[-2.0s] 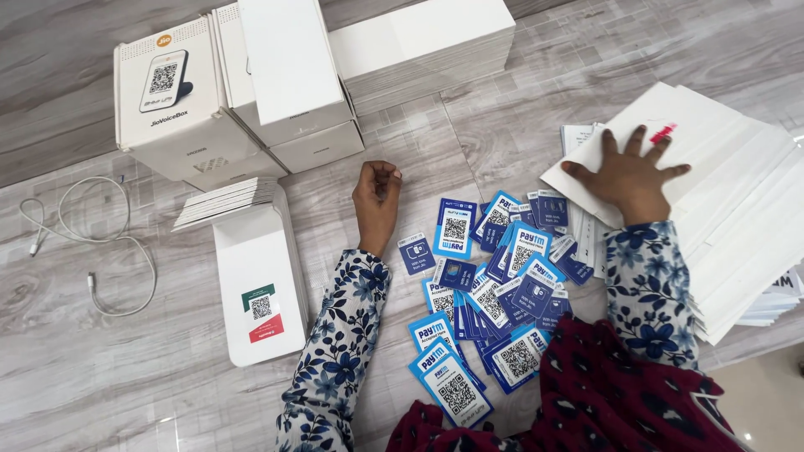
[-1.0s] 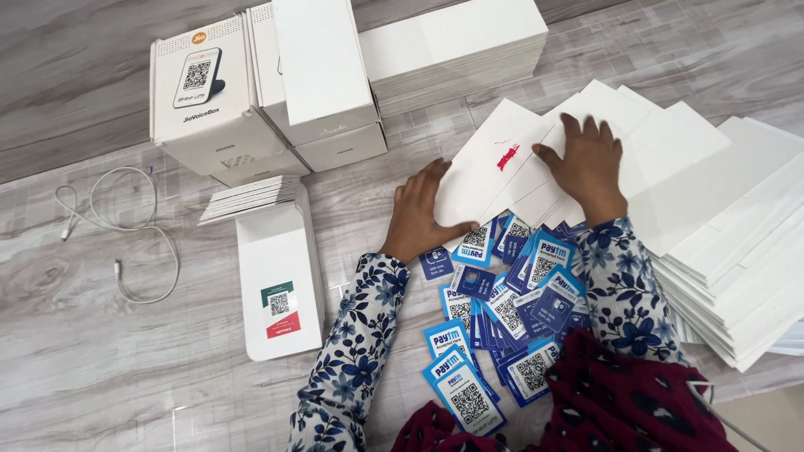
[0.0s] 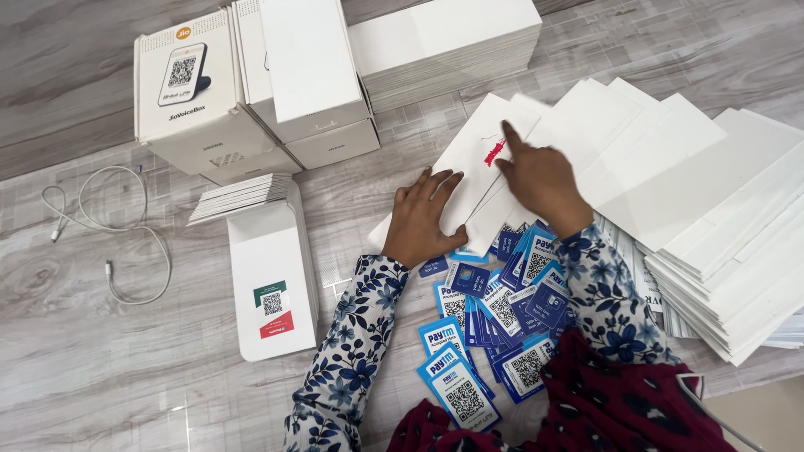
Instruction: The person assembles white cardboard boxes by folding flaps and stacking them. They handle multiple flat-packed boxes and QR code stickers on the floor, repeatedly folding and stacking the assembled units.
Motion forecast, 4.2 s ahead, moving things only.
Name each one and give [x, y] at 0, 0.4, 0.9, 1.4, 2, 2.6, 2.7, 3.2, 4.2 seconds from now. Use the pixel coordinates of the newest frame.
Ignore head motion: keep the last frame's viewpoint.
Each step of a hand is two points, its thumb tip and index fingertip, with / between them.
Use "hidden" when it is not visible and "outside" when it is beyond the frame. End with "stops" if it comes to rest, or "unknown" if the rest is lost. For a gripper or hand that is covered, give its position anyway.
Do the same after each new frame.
bunch of white cards with red mark: [459, 180] [461, 182] [464, 182] [480, 186] [532, 143] [501, 147] [503, 144] [507, 158] [479, 140]
left hand: [462, 231]/[458, 174] [464, 230]/[456, 176] [477, 239]/[459, 178] [484, 247]/[474, 184] [384, 161]/[357, 136] [421, 182]/[411, 170] [424, 182]/[413, 171] [434, 193]/[411, 167] [418, 179]/[400, 159]
right hand: [501, 166]/[509, 125] [550, 144]/[573, 105] [546, 134]/[564, 103] [537, 128]/[569, 115] [586, 110]/[599, 90] [546, 118]/[561, 97] [553, 106]/[567, 90] [576, 114]/[595, 94] [577, 108]/[605, 105]

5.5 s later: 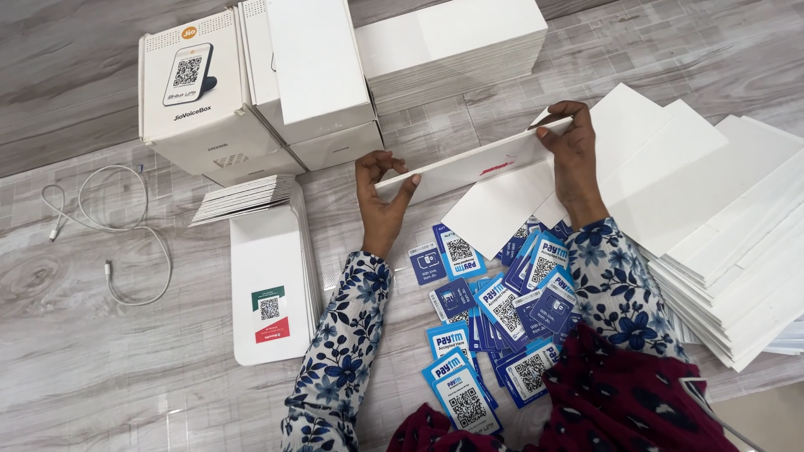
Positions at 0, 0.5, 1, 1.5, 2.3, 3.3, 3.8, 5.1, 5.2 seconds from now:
bunch of white cards with red mark: [472, 163] [470, 166] [471, 166] [470, 165] [462, 166] [491, 129] [481, 50] [446, 30] [448, 30]
left hand: [420, 177]/[392, 157] [384, 170]/[393, 179] [382, 168]/[401, 179] [407, 178]/[400, 182] [418, 179]/[405, 179] [424, 187]/[393, 156] [418, 183]/[407, 160] [428, 185]/[419, 162] [428, 185]/[421, 162]
right hand: [538, 132]/[552, 112] [539, 123]/[536, 126] [547, 129]/[543, 131] [542, 125]/[541, 132] [492, 138]/[509, 103] [517, 124]/[488, 117] [472, 72]/[459, 53] [440, 64]/[440, 42] [443, 63]/[442, 42]

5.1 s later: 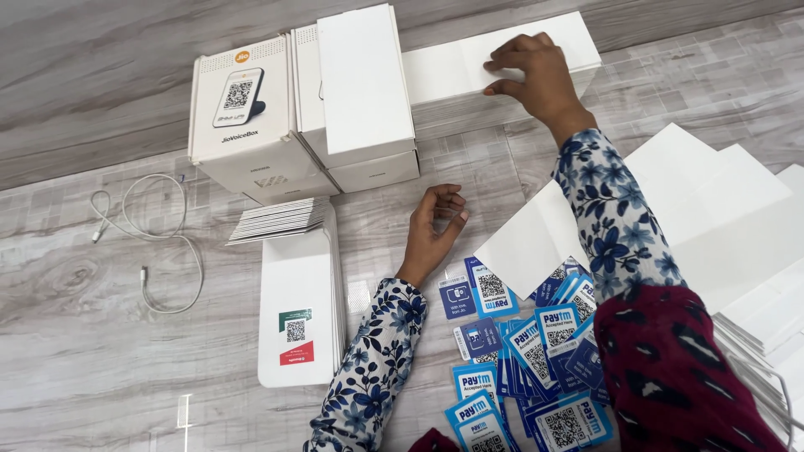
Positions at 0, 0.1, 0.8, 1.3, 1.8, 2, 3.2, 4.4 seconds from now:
bunch of white cards with red mark: [496, 58] [499, 58] [500, 57] [499, 57] [498, 55] [498, 57] [511, 66] [511, 66]
bunch of plain white cards: [647, 195] [647, 195] [647, 195] [647, 195] [647, 195] [647, 195] [649, 236] [598, 235]
left hand: [466, 213]/[459, 189] [466, 213]/[460, 189] [462, 211]/[456, 189] [460, 209]/[455, 187] [458, 209]/[453, 186] [455, 208]/[453, 185] [552, 274]/[518, 208] [544, 256]/[514, 202]
right hand: [486, 91]/[489, 68] [490, 90]/[491, 69] [589, 68]/[608, 51] [579, 71]/[606, 55] [462, 95]/[479, 85] [462, 96]/[479, 83] [612, 200]/[649, 167] [649, 183]/[710, 149]

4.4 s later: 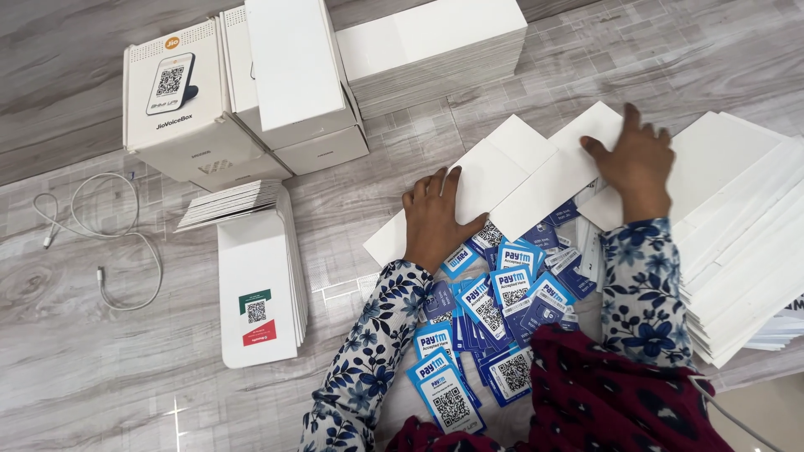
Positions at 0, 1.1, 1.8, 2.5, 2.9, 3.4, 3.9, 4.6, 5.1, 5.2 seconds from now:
bunch of plain white cards: [509, 182] [473, 199] [482, 132] [446, 153] [448, 158] [447, 155] [455, 154] [460, 155] [451, 156] [446, 159]
left hand: [487, 219]/[455, 171] [501, 235]/[479, 173] [398, 159]/[353, 128] [372, 172]/[343, 161] [366, 168]/[368, 164] [366, 166]/[376, 173] [398, 166]/[387, 168] stops
right hand: [579, 143]/[629, 105] [522, 160]/[535, 148] [571, 114]/[581, 95] [504, 142]/[523, 121] [509, 135]/[524, 123] [512, 128]/[526, 124] [517, 127]/[534, 124] [520, 128]/[535, 124] [511, 125]/[547, 93] [486, 145]/[499, 108]

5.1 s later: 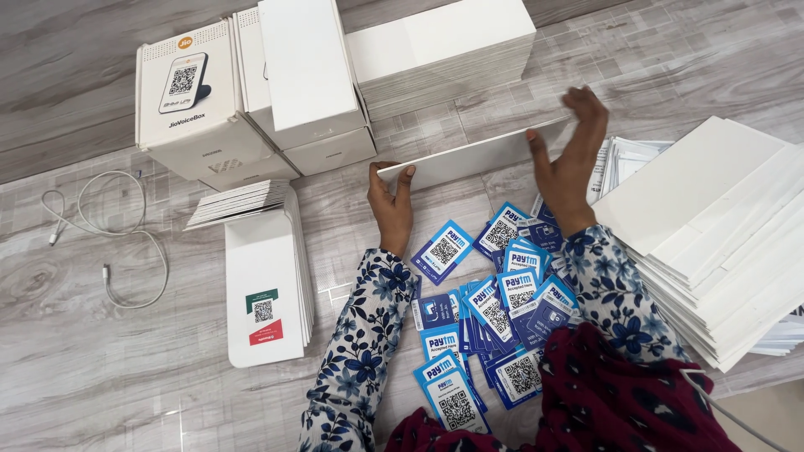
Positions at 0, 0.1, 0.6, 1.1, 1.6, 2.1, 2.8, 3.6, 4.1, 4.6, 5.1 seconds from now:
bunch of plain white cards: [471, 156] [469, 157] [476, 163] [473, 56] [439, 42] [437, 40] [435, 33] [434, 32] [432, 21] [439, 30] [440, 28]
left hand: [411, 165]/[400, 168] [412, 166]/[402, 169] [417, 172]/[406, 172] [408, 167]/[399, 156] [414, 164]/[408, 154] [414, 167]/[410, 155] [420, 167]/[414, 155] stops
right hand: [524, 128]/[560, 97] [499, 147]/[514, 111] [473, 162]/[453, 154] [473, 70]/[456, 58] [442, 79]/[422, 60] [431, 67]/[418, 56] [425, 58]/[433, 50] [485, 47]/[485, 38] [489, 26]/[496, 19] [459, 32]/[471, 31] [395, 71]/[403, 49]

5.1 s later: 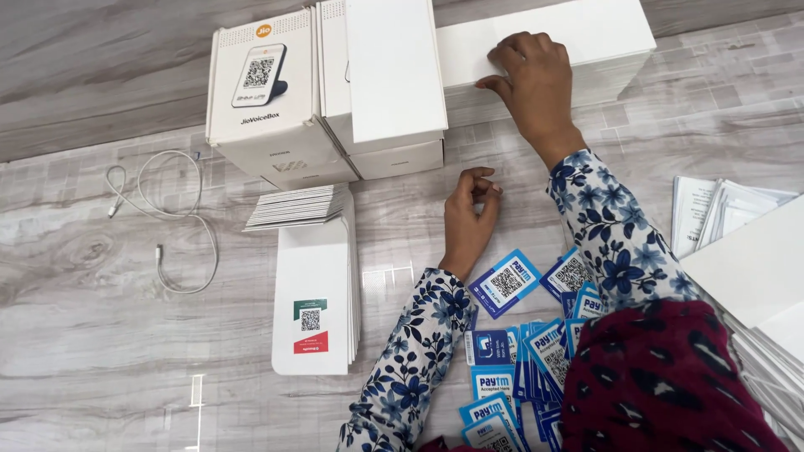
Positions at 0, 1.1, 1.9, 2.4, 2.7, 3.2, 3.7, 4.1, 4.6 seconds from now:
bunch of plain white cards: hidden hidden hidden outside outside [755, 263] [734, 264] [734, 264] [637, 272]
large fanned pile of white cards: [760, 289] [760, 289] [760, 289] [760, 289] [760, 289] [760, 289] outside outside outside
left hand: [493, 188]/[491, 174] [492, 190]/[492, 175] [497, 194]/[494, 174] [519, 218]/[501, 179] [517, 220]/[506, 183] [510, 216]/[508, 195] [508, 217]/[507, 198] [512, 214]/[508, 194] [536, 240]/[512, 193]
right hand: [479, 82]/[493, 59] [533, 102]/[555, 57] [582, 63]/[604, 30] [563, 226]/[571, 199] [658, 231]/[707, 202] [643, 240]/[694, 206] [769, 267]/outside [681, 236]/[749, 201] [576, 254]/[614, 204]

